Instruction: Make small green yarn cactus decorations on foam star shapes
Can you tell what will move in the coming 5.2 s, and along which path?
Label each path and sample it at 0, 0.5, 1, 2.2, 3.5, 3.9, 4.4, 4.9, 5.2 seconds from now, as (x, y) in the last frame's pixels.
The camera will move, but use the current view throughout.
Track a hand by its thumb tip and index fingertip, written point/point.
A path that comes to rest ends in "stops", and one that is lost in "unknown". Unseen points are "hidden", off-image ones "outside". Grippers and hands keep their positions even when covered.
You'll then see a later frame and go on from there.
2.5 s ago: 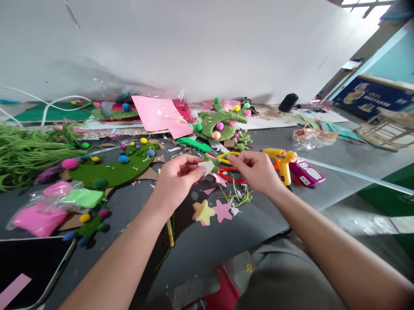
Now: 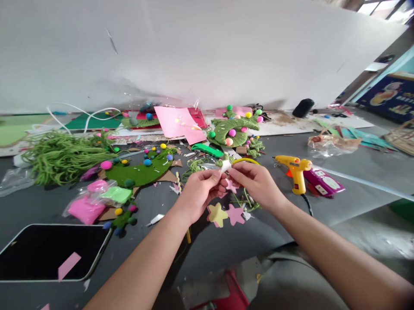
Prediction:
small white foam star wrapped in green yarn: (225, 164) (222, 162) (221, 160) (222, 161) (216, 190) (225, 173) (207, 189) (207, 189) (203, 182)
left hand: (227, 170)/(227, 179) (224, 168)/(223, 174) (218, 165)/(219, 163) (220, 166)/(224, 177) (193, 211)/(191, 213) (193, 209)/(186, 212) (201, 197)/(198, 163) (209, 194)/(207, 175) (207, 184)/(201, 168)
right hand: (228, 170)/(227, 175) (223, 168)/(222, 173) (222, 167)/(222, 172) (226, 164)/(228, 170) (222, 189)/(228, 195) (230, 174)/(236, 183) (211, 189)/(215, 194) (212, 195)/(214, 196) (215, 184)/(216, 189)

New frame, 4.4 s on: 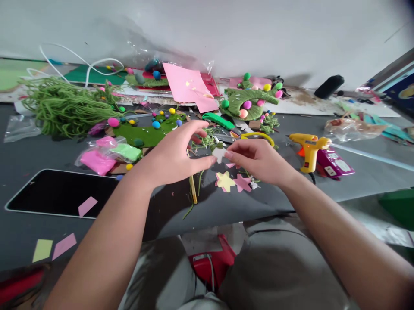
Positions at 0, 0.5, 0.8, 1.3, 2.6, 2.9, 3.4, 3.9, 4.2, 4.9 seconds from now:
small white foam star wrapped in green yarn: (219, 152) (220, 151) (217, 144) (203, 135) (224, 150) (225, 148) (226, 148) (222, 146) (220, 138) (219, 177)
left hand: (213, 158)/(212, 124) (223, 156)/(220, 138) (221, 146)/(214, 130) (206, 138)/(199, 123) (230, 160)/(231, 129) (231, 160)/(233, 125) (230, 160)/(231, 129) (228, 158)/(227, 130) (229, 145)/(221, 122) (228, 185)/(224, 161)
right hand: (224, 152)/(226, 159) (226, 156)/(226, 160) (230, 146)/(229, 153) (204, 185)/(199, 186) (243, 143)/(242, 145) (243, 145)/(241, 148) (242, 149)/(240, 154) (237, 151)/(234, 155) (236, 154)/(233, 158) (232, 180)/(228, 185)

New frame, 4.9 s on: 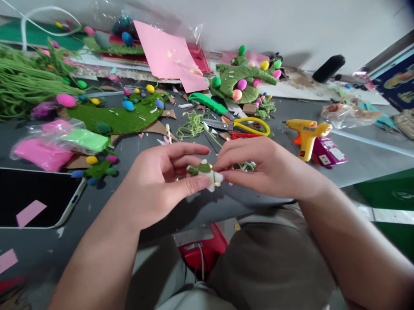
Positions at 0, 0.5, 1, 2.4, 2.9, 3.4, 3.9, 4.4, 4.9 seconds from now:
small white foam star wrapped in green yarn: (205, 172) (205, 171) (195, 158) (204, 167) (190, 151) (206, 169) (201, 162) (187, 150) (207, 170)
left hand: (216, 182)/(212, 152) (209, 178)/(205, 156) (205, 160)/(193, 143) (211, 169)/(203, 160) (200, 155)/(185, 143) (215, 179)/(205, 156) (208, 167)/(200, 154) (197, 153)/(182, 140) (218, 179)/(206, 157)
right hand: (220, 177)/(216, 182) (223, 167)/(220, 173) (216, 162)/(209, 168) (220, 167)/(216, 173) (218, 164)/(206, 171) (219, 159)/(210, 165) (218, 163)/(211, 169) (218, 165)/(204, 167) (220, 161)/(210, 167)

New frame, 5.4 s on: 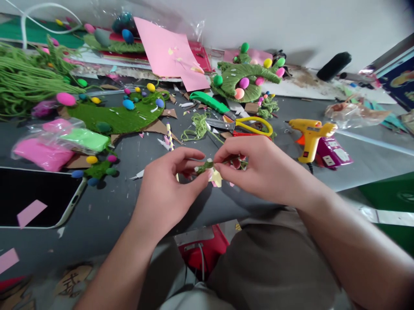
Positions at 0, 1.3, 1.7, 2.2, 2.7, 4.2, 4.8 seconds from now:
small white foam star wrapped in green yarn: (205, 167) (207, 168) (206, 166) (195, 157) (186, 154) (192, 154) (200, 163)
left hand: (212, 171)/(204, 158) (216, 176)/(201, 160) (213, 172)/(205, 160) (206, 161)/(192, 152) (196, 156)/(178, 143) (201, 158)/(185, 146) (207, 168)/(191, 152)
right hand: (222, 166)/(216, 172) (220, 162)/(212, 170) (225, 163)/(219, 169) (220, 163)/(206, 173) (216, 166)/(202, 175) (222, 165)/(206, 173) (216, 170)/(211, 178)

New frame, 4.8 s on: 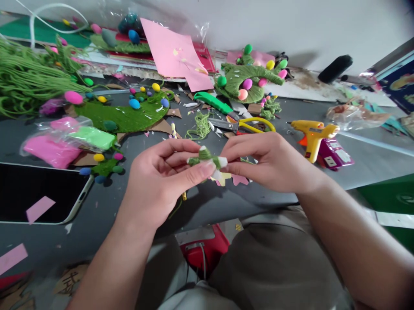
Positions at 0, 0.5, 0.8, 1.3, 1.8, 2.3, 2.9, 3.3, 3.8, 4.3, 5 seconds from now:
small white foam star wrapped in green yarn: (207, 161) (212, 165) (204, 155) (210, 163) (207, 160) (200, 154) (208, 161) (199, 152) (210, 164) (211, 160) (204, 156)
left hand: (214, 166)/(199, 150) (218, 171)/(210, 158) (212, 159)/(200, 145) (219, 171)/(206, 152) (214, 165)/(204, 152) (209, 159)/(194, 144) (215, 164)/(205, 154) (209, 156)/(194, 145) (219, 169)/(205, 154) (214, 168)/(208, 151) (213, 161)/(199, 139)
right hand: (223, 168)/(218, 176) (235, 165)/(232, 173) (231, 166)/(224, 176) (228, 166)/(218, 179) (228, 165)/(226, 174) (223, 165)/(217, 174) (229, 163)/(224, 170) (223, 163)/(218, 171) (225, 160)/(220, 166) (232, 159)/(224, 166) (224, 152)/(218, 160)

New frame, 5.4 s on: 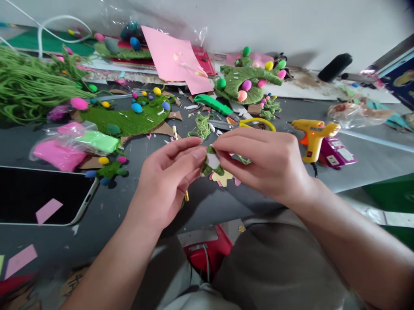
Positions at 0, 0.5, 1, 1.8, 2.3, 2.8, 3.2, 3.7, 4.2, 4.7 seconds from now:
small white foam star wrapped in green yarn: (212, 161) (212, 167) (212, 170) (210, 165) (207, 162) (207, 158) (208, 164) (209, 170) stops
left hand: (206, 150)/(202, 142) (208, 150)/(204, 143) (202, 151)/(203, 144) (209, 156)/(202, 144) (203, 154)/(203, 140) (216, 163)/(200, 134) (220, 170)/(203, 139) (217, 175)/(213, 146) (218, 174)/(210, 133) (221, 172)/(205, 137)
right hand: (223, 152)/(215, 160) (225, 159)/(213, 164) (227, 163)/(218, 168) (219, 161)/(217, 160) (217, 155)/(208, 160) (217, 159)/(219, 157) (222, 157)/(225, 165) (225, 160)/(224, 168) (224, 157)/(223, 165) (219, 163)/(220, 174)

